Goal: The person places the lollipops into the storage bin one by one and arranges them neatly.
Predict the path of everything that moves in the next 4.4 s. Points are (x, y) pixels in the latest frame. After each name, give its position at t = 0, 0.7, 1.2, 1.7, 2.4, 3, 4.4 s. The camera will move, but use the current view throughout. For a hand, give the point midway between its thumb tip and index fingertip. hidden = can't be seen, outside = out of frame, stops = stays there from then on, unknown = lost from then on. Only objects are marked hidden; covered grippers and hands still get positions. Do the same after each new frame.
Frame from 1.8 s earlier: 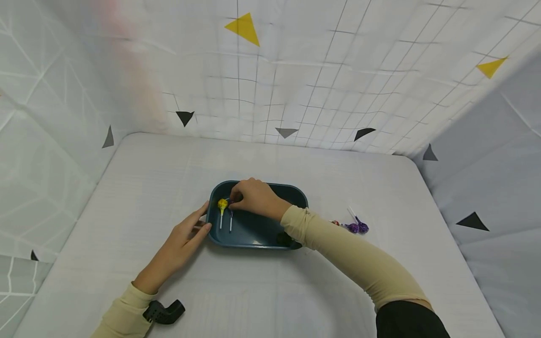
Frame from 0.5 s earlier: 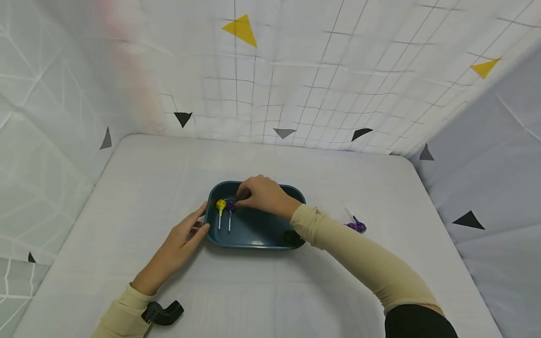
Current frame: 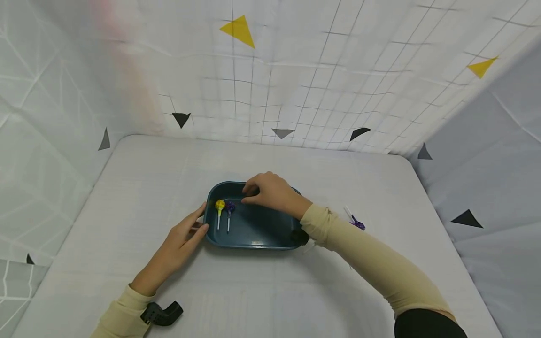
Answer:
purple lollipop: (349, 226) (349, 226) (349, 226) (349, 226) (349, 226) (349, 226) (334, 216)
right hand: (248, 198) (267, 194) (292, 190) (315, 191) (345, 204) (355, 220) (340, 214)

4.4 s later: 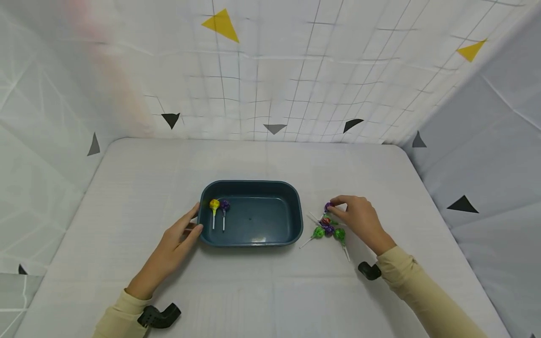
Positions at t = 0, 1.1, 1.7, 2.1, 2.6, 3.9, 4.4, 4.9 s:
purple lollipop: (328, 210) (317, 210) (312, 207) (310, 199) (307, 194) (281, 195) (269, 197) (257, 199)
right hand: (335, 207) (322, 206) (317, 200) (314, 193) (311, 189) (284, 189) (272, 192) (260, 194)

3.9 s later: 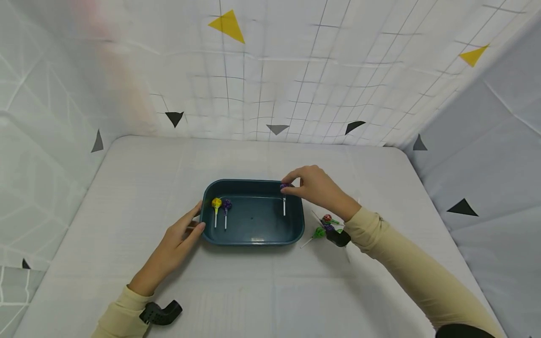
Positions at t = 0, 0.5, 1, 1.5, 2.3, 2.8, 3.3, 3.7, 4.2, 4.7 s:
purple lollipop: (284, 195) (272, 197) (260, 199) (252, 200) (240, 206) (237, 211) stops
right hand: (286, 189) (275, 192) (263, 194) (255, 195) (244, 198) (239, 203) stops

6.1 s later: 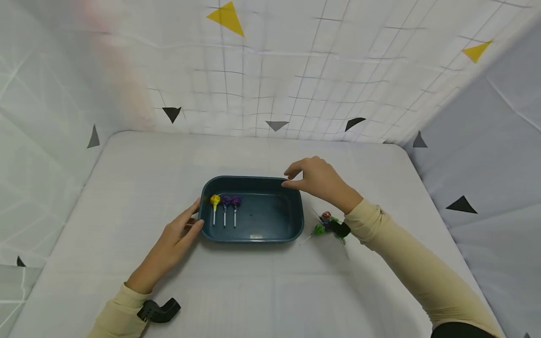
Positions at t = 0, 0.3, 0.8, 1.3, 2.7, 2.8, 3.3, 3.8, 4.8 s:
right hand: (289, 182) (305, 184) (332, 192) (353, 207) (362, 212) (361, 213) (359, 217) (359, 216) (353, 207)

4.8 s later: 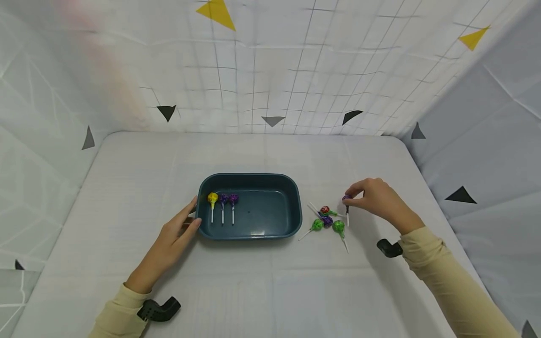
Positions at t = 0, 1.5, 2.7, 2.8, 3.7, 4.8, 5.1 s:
purple lollipop: (347, 206) (323, 194) (295, 193) (294, 193) (273, 196) (252, 201) (249, 202)
right hand: (351, 201) (325, 189) (296, 188) (295, 188) (275, 189) (255, 195) (251, 196)

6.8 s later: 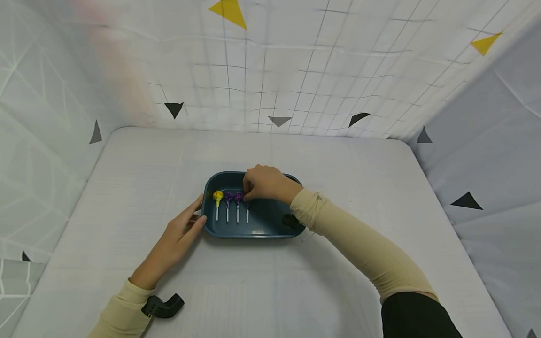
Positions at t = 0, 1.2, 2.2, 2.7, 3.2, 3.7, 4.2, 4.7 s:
right hand: (251, 198) (252, 198) (254, 196) (265, 191) (285, 185) (308, 189) (332, 206) (340, 220)

